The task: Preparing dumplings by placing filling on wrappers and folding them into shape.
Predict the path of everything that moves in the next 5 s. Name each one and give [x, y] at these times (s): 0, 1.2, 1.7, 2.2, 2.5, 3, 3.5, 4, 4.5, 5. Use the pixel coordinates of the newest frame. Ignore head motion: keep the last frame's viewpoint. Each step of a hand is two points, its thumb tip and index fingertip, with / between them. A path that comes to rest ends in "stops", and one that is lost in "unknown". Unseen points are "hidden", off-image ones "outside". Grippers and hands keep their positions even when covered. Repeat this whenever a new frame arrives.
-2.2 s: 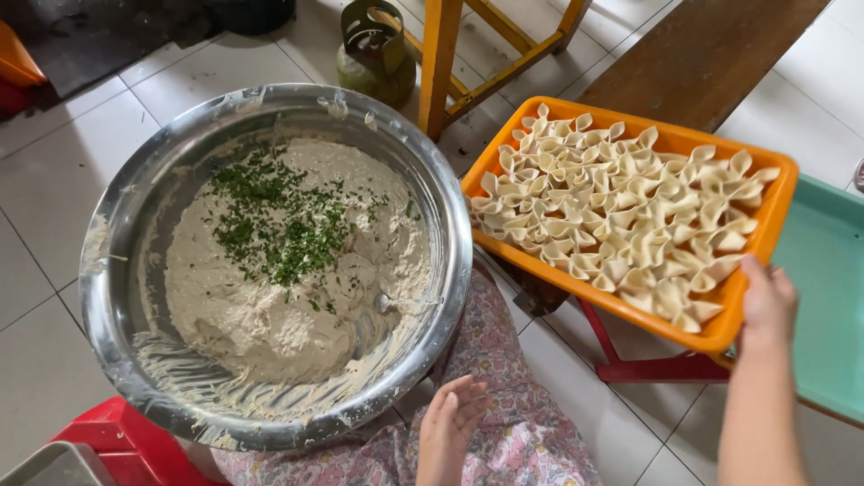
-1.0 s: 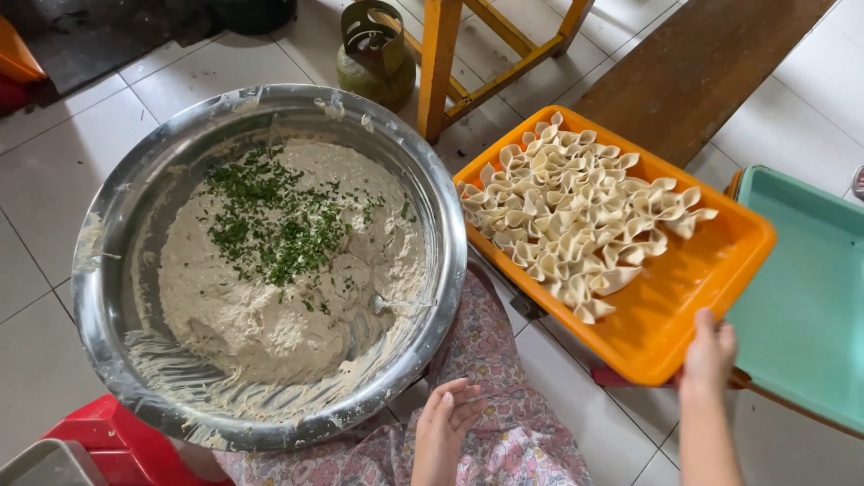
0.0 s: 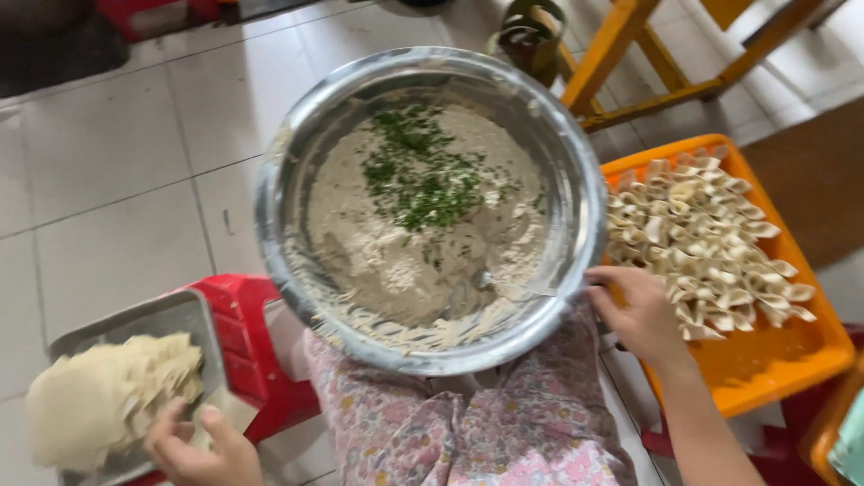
metal spoon: [513, 288] [479, 314] [454, 318] [483, 363] [497, 284] [507, 282] stops
square dumpling wrapper: [74, 405] outside [360, 370] [407, 372] [385, 379] [393, 380] [413, 377] [440, 368] [440, 375] [448, 362]
left hand: [206, 410]/[185, 403] outside [322, 374]/[327, 342] [370, 360]/[380, 324] [329, 378]/[370, 329] [342, 379]/[373, 332] [372, 396]/[433, 345] [450, 387]/[445, 355] [444, 384]/[438, 366] [443, 377]/[432, 362]
right hand: [596, 291]/[591, 276] [508, 311]/[498, 314] [512, 337]/[486, 324] [536, 347]/[509, 343] [539, 296]/[519, 286] [475, 337]/[468, 308] [459, 379]/[456, 371] [466, 360]/[459, 345] [459, 362]/[455, 355] [467, 368]/[459, 355]

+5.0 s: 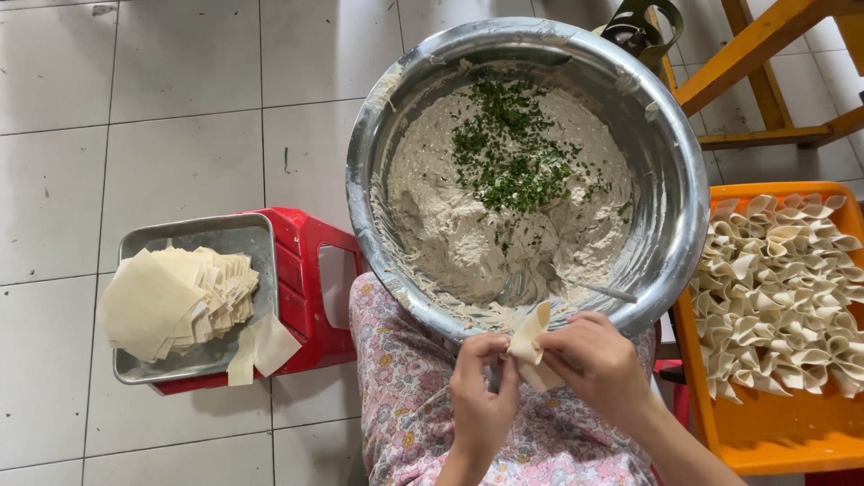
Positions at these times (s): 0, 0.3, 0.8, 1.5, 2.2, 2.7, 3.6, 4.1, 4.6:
metal spoon: [585, 285] [585, 285] [585, 285] [585, 285] [585, 285] [585, 285] [562, 277] [526, 321] [520, 313]
square dumpling wrapper: [532, 347] [557, 345] [562, 353] [566, 350] [737, 397] [733, 400] [729, 414] stops
left hand: [519, 360]/[510, 343] [537, 376]/[526, 334] [546, 371]/[538, 326] [537, 353]/[540, 331] [618, 393]/[617, 372] [481, 370]/[507, 354] [250, 349]/[243, 333] [202, 304]/[161, 290] [162, 299]/[169, 293]
right hand: [542, 357]/[539, 343] [554, 329]/[556, 329] [560, 359]/[553, 346] [560, 362]/[565, 343] [711, 427]/[698, 405] [721, 423]/[704, 409] [592, 292]/[584, 297] [557, 313]/[528, 310] [552, 319]/[533, 312]

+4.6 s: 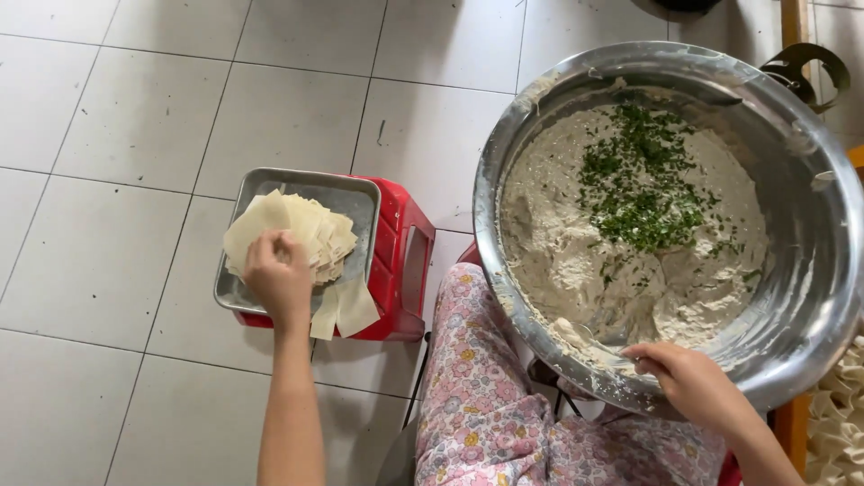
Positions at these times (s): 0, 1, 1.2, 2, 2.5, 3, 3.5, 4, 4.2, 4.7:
metal spoon: [610, 351] [643, 372] [655, 385] [658, 319] [688, 312] stops
square dumpling wrapper: [259, 232] [632, 354] [612, 361] [585, 367] [608, 365] [616, 377] [619, 379] [654, 392] [656, 379] [665, 393]
left hand: [281, 241]/[287, 238] [567, 343]/[598, 314] [547, 347]/[571, 321] [513, 360]/[554, 325] [538, 370]/[586, 327] [607, 388]/[594, 351] [591, 378]/[576, 358] [639, 420]/[655, 391] [632, 406]/[634, 379] [655, 420]/[637, 365]
right hand: [647, 368]/[624, 354] [715, 416]/[707, 392] [723, 415]/[715, 402] [657, 347]/[662, 340] [623, 425]/[624, 415] [655, 386]/[659, 368] [641, 398]/[647, 381] [663, 399]/[670, 388] [657, 391]/[660, 379] [663, 376]/[654, 368]

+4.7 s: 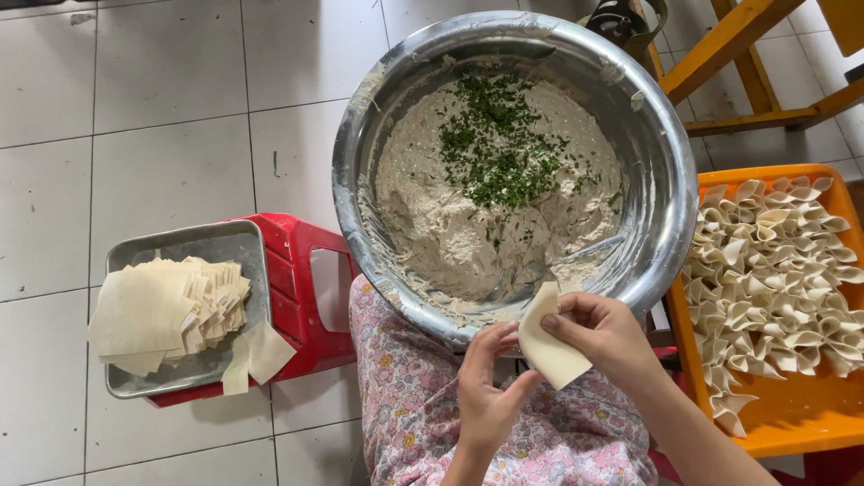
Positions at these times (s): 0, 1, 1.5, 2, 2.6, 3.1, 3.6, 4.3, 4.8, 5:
square dumpling wrapper: [730, 410] [730, 410] [730, 410] [730, 410] [730, 410] [730, 410] [708, 404] [672, 404] [629, 386] [628, 385]
square dumpling wrapper: [551, 337] [536, 353] [547, 349] [723, 383] [847, 375] outside stops
left hand: [541, 367]/[516, 322] [519, 351]/[524, 329] [516, 345]/[531, 324] [590, 385]/[589, 362] [506, 374]/[515, 368] [512, 372]/[527, 360] [509, 380]/[525, 368] [672, 432]/[664, 370] [620, 399]/[621, 361] [621, 400]/[617, 366]
right hand: [545, 323]/[540, 318] [547, 358]/[541, 326] [544, 363]/[535, 348] [700, 400]/[710, 385] [849, 402]/[835, 382] [822, 401]/[844, 383] [703, 417]/[700, 395] [647, 401]/[638, 387] [629, 402]/[625, 381] [630, 398]/[639, 368]

